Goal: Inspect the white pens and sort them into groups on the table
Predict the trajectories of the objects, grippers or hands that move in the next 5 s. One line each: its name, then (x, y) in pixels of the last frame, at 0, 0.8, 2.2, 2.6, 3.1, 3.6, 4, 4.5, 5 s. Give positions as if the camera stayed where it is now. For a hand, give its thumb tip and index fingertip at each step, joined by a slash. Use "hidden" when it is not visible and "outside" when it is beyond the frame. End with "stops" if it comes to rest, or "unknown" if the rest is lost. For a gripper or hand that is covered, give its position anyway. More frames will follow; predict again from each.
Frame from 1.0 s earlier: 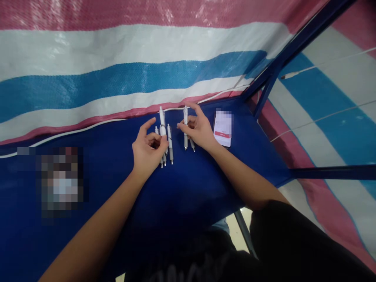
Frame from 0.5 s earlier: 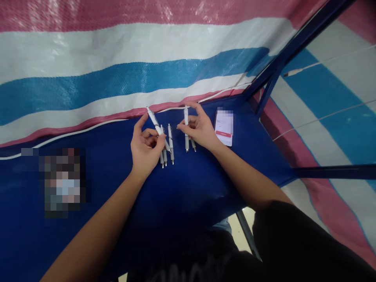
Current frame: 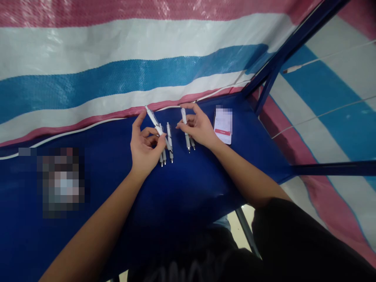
white pen with grey grip: (158, 128) (161, 133) (172, 126) (178, 130) (179, 135) (181, 135) (180, 137) (183, 130) (182, 132)
left hand: (168, 135)/(146, 111) (171, 138)/(146, 112) (160, 128)/(155, 125) (171, 141)/(170, 134) (170, 145)/(168, 146) (174, 147)/(171, 139) (167, 145)/(171, 148) (170, 145)/(175, 134) (169, 142)/(173, 137)
right hand: (175, 125)/(178, 107) (182, 129)/(171, 117) (176, 116)/(192, 133) (178, 116)/(196, 129) (178, 120)/(202, 137) (177, 118)/(200, 135) (176, 124)/(198, 137) (186, 102)/(197, 127) (183, 106)/(201, 132)

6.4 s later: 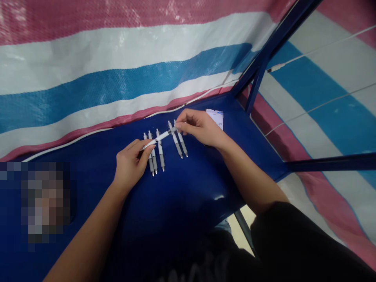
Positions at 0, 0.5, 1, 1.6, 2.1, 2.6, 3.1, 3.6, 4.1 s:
white pen with grey grip: (163, 136) (163, 130) (162, 131) (162, 132) (164, 135) (165, 137) (163, 136) (169, 152) (177, 137)
left hand: (152, 144)/(155, 142) (150, 145)/(151, 144) (149, 144)/(151, 144) (151, 144)/(152, 144) (151, 145)/(153, 144) (151, 143)/(152, 142) (149, 142)/(150, 141) (159, 150)/(158, 144) (164, 151)/(165, 144)
right hand: (172, 125)/(179, 125) (184, 104)/(188, 99) (189, 99)/(191, 97) (177, 112)/(180, 109) (173, 119)/(183, 129) (172, 123)/(183, 135) (168, 134)/(175, 137) (170, 155)/(167, 155) (167, 139)/(163, 116)

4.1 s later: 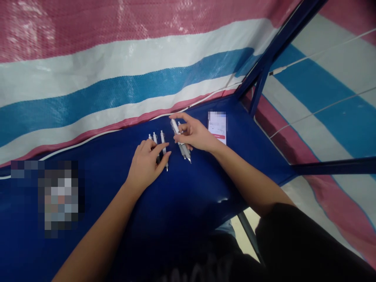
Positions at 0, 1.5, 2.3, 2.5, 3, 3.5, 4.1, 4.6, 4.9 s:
white pen with grey grip: (180, 139) (176, 141) (173, 141) (168, 144) (169, 141) (174, 139) (172, 142) (181, 134) (177, 139)
left hand: (167, 151)/(168, 145) (163, 149)/(165, 145) (163, 149)/(164, 144) (163, 150)/(165, 144) (161, 149)/(165, 146) (161, 148)/(165, 146) (166, 152)/(161, 154) stops
right hand: (171, 140)/(167, 118) (167, 138)/(163, 119) (166, 138)/(168, 116) (166, 139)/(167, 115) (167, 131)/(169, 112) (168, 131)/(170, 114) (167, 133)/(168, 117) (178, 115)/(180, 107) (174, 119)/(180, 112)

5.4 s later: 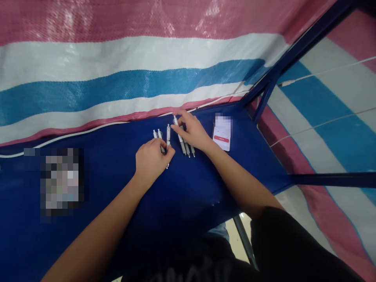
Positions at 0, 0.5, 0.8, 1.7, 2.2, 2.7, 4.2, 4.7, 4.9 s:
white pen with grey grip: (180, 136) (185, 143) stops
white pen with grey grip: (186, 143) (186, 143) (190, 141) stops
white pen with grey grip: (168, 144) (167, 144) (167, 142) (161, 138) (176, 137) (179, 139) (184, 138) (185, 138) (180, 135)
white pen with grey grip: (191, 143) (191, 143) (194, 140) (203, 138) stops
left hand: (167, 147)/(164, 151) (167, 146)/(164, 150) (167, 145)/(164, 149) (155, 129)/(158, 126) (168, 141)/(165, 138) (167, 144)/(169, 146) (176, 148)/(177, 140) (171, 143)/(175, 149) (167, 141)/(170, 144)
right hand: (172, 127)/(171, 117) (179, 130)/(175, 127) (180, 129)/(177, 123) (166, 145)/(180, 154) (182, 114)/(195, 140) (180, 120)/(198, 143) (183, 121)/(200, 136) (180, 122)/(199, 137) (180, 127)/(192, 136)

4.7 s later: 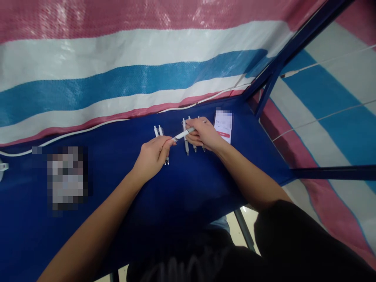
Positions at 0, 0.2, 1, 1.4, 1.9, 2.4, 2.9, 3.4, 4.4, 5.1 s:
white pen with grey grip: (184, 133) (178, 130) (173, 129) (173, 129) (172, 128) (170, 126) (170, 126) (171, 127) (173, 131) (176, 135)
left hand: (170, 139)/(174, 144) (166, 137)/(169, 140) (162, 135)/(165, 136) (161, 135)/(165, 136) (161, 135)/(163, 137) (160, 134)/(162, 136) (161, 134)/(163, 137) stops
right hand: (178, 117)/(198, 132) (178, 122)/(191, 131) (182, 127)/(188, 126) (184, 117)/(192, 120) (194, 105)/(203, 99) (204, 97)/(211, 95) (200, 100)/(206, 98) (185, 115)/(192, 112) (180, 126)/(187, 129) (179, 131)/(190, 141)

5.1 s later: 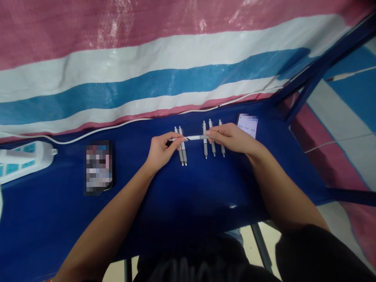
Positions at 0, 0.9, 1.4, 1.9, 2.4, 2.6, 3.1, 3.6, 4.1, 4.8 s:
white pen with grey grip: (197, 137) (195, 151) (198, 142) (202, 138) (202, 137) (203, 135) (204, 131) (199, 137) (199, 139) (202, 133)
left hand: (184, 137)/(184, 140) (195, 143)/(185, 129) (189, 140)/(185, 129) (180, 137)/(181, 134) (182, 139)/(183, 137) (183, 139)/(184, 137) (187, 144)/(182, 135) (185, 143)/(179, 140) (184, 142)/(179, 146) (187, 143)/(178, 147)
right hand: (201, 134)/(211, 145) (192, 156)/(183, 129) (191, 148)/(190, 115) (196, 138)/(196, 112) (195, 135)/(197, 110) (194, 134)/(198, 108) (196, 130)/(202, 104) (193, 136)/(193, 109) (193, 137)/(190, 112) (196, 133)/(195, 109)

